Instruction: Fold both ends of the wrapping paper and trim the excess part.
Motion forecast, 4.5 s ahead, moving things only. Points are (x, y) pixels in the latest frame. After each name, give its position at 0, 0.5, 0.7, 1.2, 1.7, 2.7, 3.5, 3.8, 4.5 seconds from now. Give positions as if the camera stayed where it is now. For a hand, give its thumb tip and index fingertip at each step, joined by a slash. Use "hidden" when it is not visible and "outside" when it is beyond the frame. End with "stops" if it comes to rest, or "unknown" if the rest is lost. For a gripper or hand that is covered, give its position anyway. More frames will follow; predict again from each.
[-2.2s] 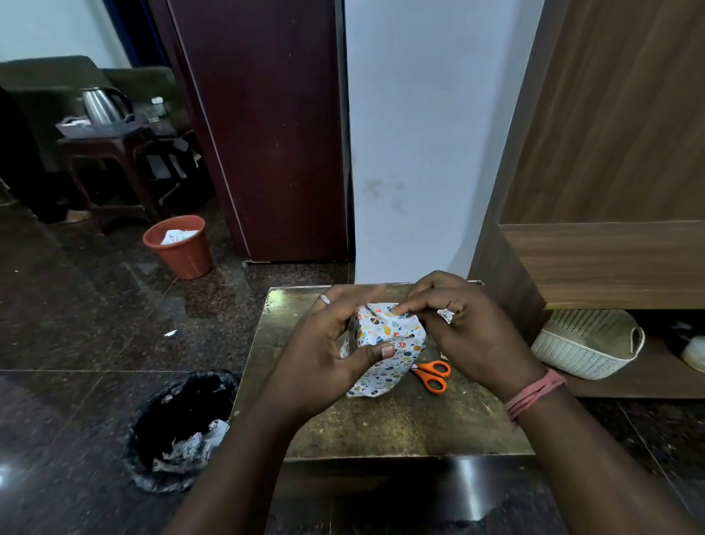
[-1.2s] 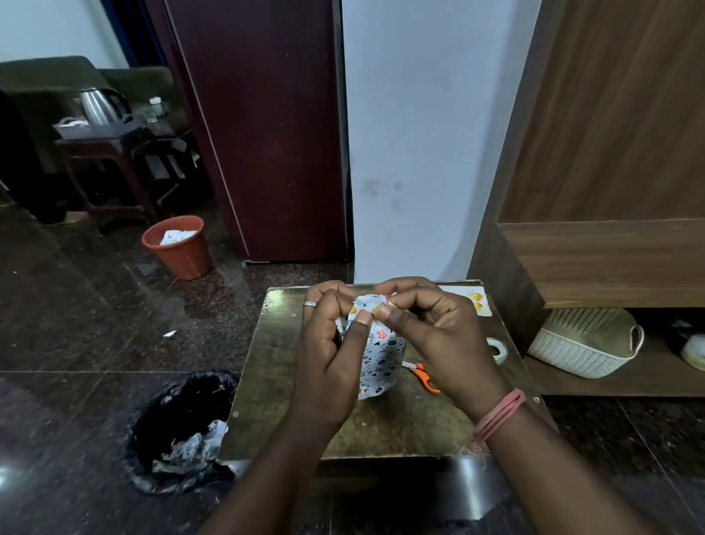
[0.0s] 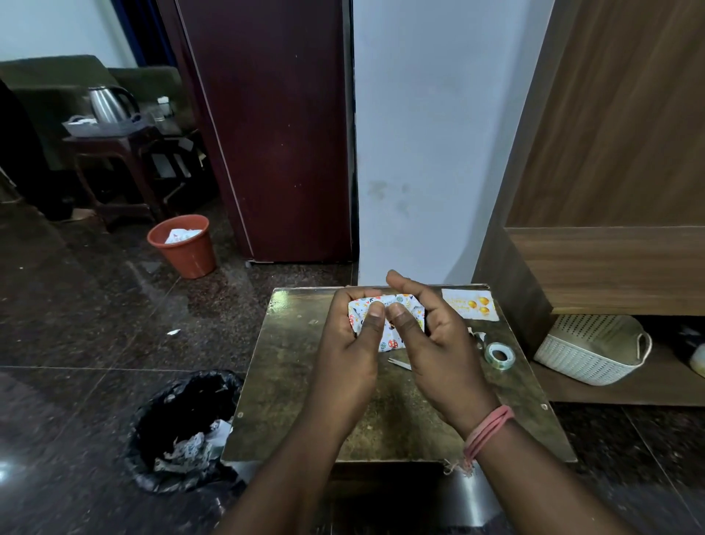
box wrapped in patterned paper: (387, 320) (372, 304) (371, 306) (371, 336) (375, 361) (387, 352) (389, 358) (390, 358) (379, 358)
left hand: (381, 300)/(384, 296) (388, 320)/(388, 303) (396, 341)/(406, 323) (388, 359)/(335, 312) (381, 392)/(360, 331) (394, 379)/(374, 325) (400, 381)/(380, 328) (406, 381)/(381, 326) (369, 364)/(368, 328)
right hand: (390, 305)/(388, 276) (395, 316)/(386, 284) (399, 340)/(377, 317) (406, 381)/(405, 371) (396, 416)/(372, 378) (395, 344)/(384, 316) (396, 354)/(386, 324) (394, 354)/(391, 325) (381, 334)/(394, 336)

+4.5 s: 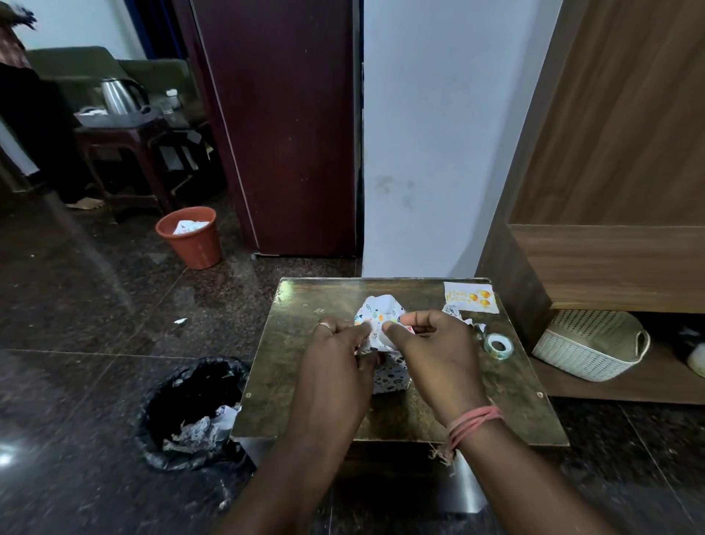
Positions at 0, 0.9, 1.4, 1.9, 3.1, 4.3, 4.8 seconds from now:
left hand: (374, 348)/(373, 314) (359, 343)/(377, 315) (376, 336)/(378, 327) (382, 326)/(367, 310) (378, 329)/(378, 324) (373, 337)/(376, 332) (371, 334)/(376, 318)
right hand: (386, 320)/(398, 322) (400, 353)/(390, 332) (403, 334)/(405, 343) (391, 328)/(395, 328) (396, 335)/(390, 323) (411, 340)/(406, 336) (406, 337)/(395, 320)

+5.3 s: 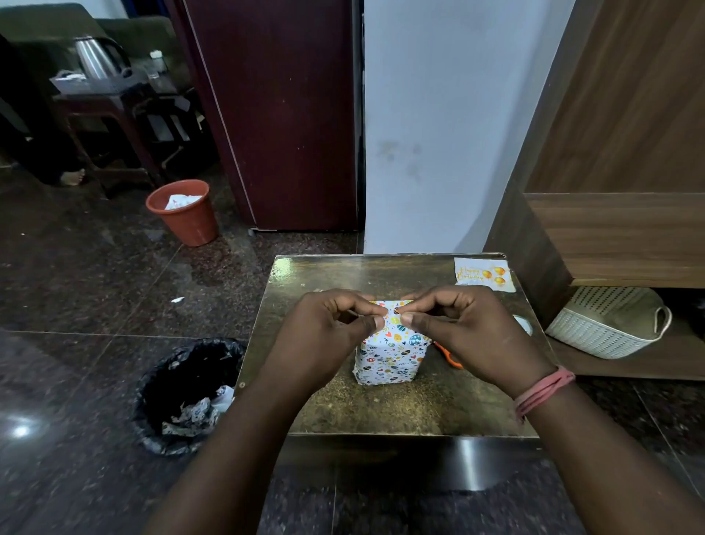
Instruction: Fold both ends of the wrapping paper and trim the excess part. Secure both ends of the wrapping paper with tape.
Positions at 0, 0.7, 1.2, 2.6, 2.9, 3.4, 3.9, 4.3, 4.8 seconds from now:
roll of clear tape: (522, 324) hidden hidden (510, 336) (480, 281) (414, 263) (406, 269) (408, 277) (401, 285)
left hand: (379, 320)/(382, 315) (379, 319)/(383, 317) (380, 306)/(385, 297) (345, 318)/(346, 302) (331, 265)/(341, 248) (431, 300)/(408, 230) (414, 292)/(412, 234) (417, 298)/(421, 246) (410, 277)/(425, 255)
right hand: (404, 319)/(403, 317) (418, 326)/(406, 315) (414, 321)/(402, 300) (516, 339)/(519, 343) (476, 295)/(482, 297) (425, 285)/(420, 275) (446, 257)/(431, 257) (438, 265)/(433, 267) (433, 250)/(449, 261)

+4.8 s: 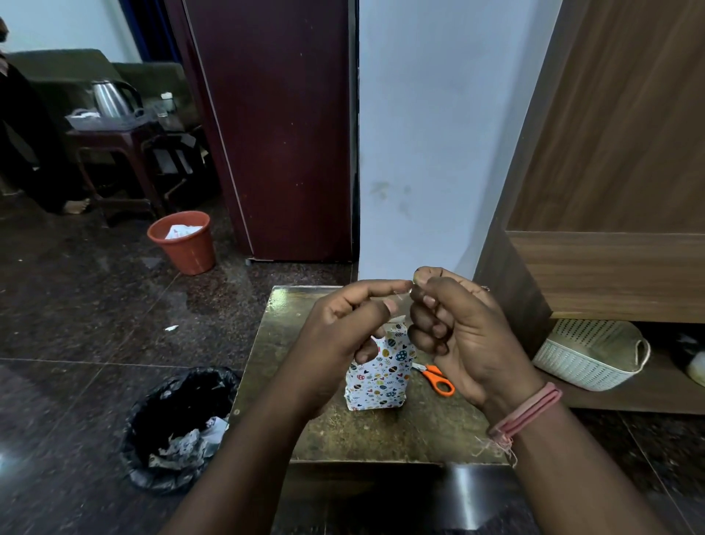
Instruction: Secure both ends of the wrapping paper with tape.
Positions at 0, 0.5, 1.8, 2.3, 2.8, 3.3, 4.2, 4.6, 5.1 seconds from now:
roll of clear tape: (386, 315) (380, 318) (379, 325) (364, 322) (358, 317) (359, 319) (373, 317) (390, 313) (396, 315)
orange-handled scissors: (434, 377) (434, 377) (437, 377) (438, 345) (425, 339) (412, 347) (446, 316) (448, 368) (437, 378)
left hand: (394, 308)/(408, 289) (392, 308)/(412, 289) (393, 309)/(407, 288) (379, 307)/(395, 280) (372, 300)/(390, 278) (372, 304)/(395, 287) (378, 318)/(393, 277) (396, 327)/(402, 278) (402, 331)/(406, 282)
right hand: (415, 284)/(429, 295) (431, 284)/(434, 275) (460, 353)/(454, 366) (442, 353)/(463, 372) (433, 359)/(426, 379) (417, 365)/(403, 389) (439, 340)/(437, 347) (456, 370)/(457, 366) (444, 370)/(450, 372)

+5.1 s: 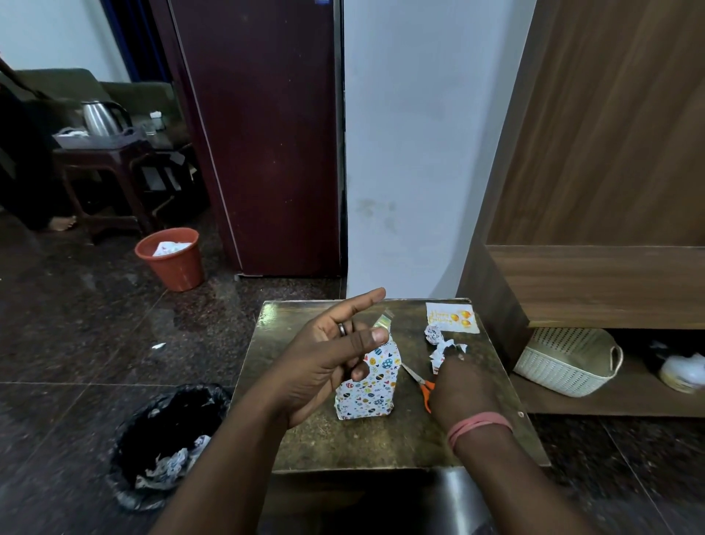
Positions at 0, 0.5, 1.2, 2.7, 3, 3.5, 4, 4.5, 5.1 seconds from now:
roll of clear tape: (380, 325) (376, 319) (365, 311) (463, 391) stops
left hand: (387, 340)/(390, 295) (381, 336)/(378, 288) (377, 322)/(359, 278) (349, 329)/(368, 296) (354, 330)/(377, 305) (357, 334)/(386, 311) (352, 327)/(376, 306) (377, 355)/(366, 313) (366, 346)/(361, 342)
right hand: (429, 379)/(435, 380) (398, 301)/(380, 307) (385, 303)/(379, 308) (425, 305)/(423, 307) (383, 312)/(377, 302) (389, 310)/(386, 309) (386, 310)/(381, 316) (396, 322)/(397, 311) (375, 351)/(391, 328)

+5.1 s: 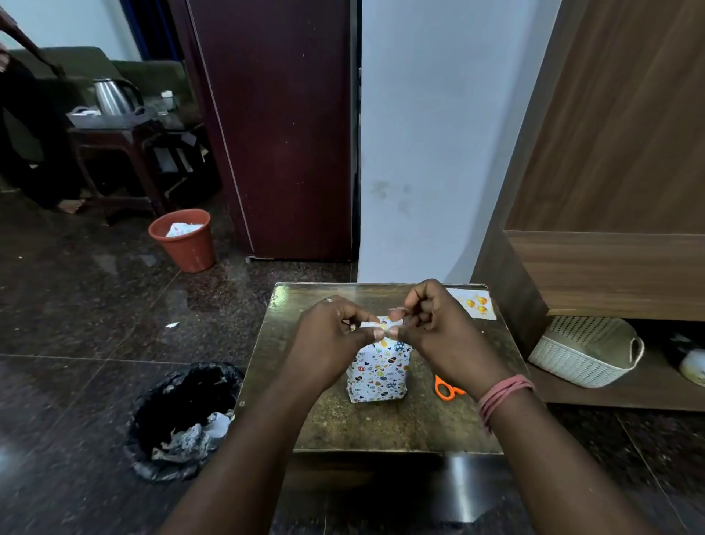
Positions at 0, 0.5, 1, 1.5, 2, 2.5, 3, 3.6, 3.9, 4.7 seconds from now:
left hand: (380, 329)/(375, 325) (372, 327)/(372, 328) (376, 333)/(373, 329) (374, 329)/(369, 332) (372, 329)/(369, 332) (372, 328)/(370, 334) (368, 329)/(372, 335) (366, 328)/(373, 334) (366, 328)/(373, 334) (373, 330)/(373, 336)
right hand: (389, 334)/(407, 311) (398, 332)/(418, 316) (394, 336)/(414, 305) (384, 314)/(390, 311) (392, 327)/(388, 329) (395, 311)/(375, 306) (406, 327)/(366, 310) (401, 330)/(369, 312) (392, 325)/(368, 310) (381, 329)/(378, 308)

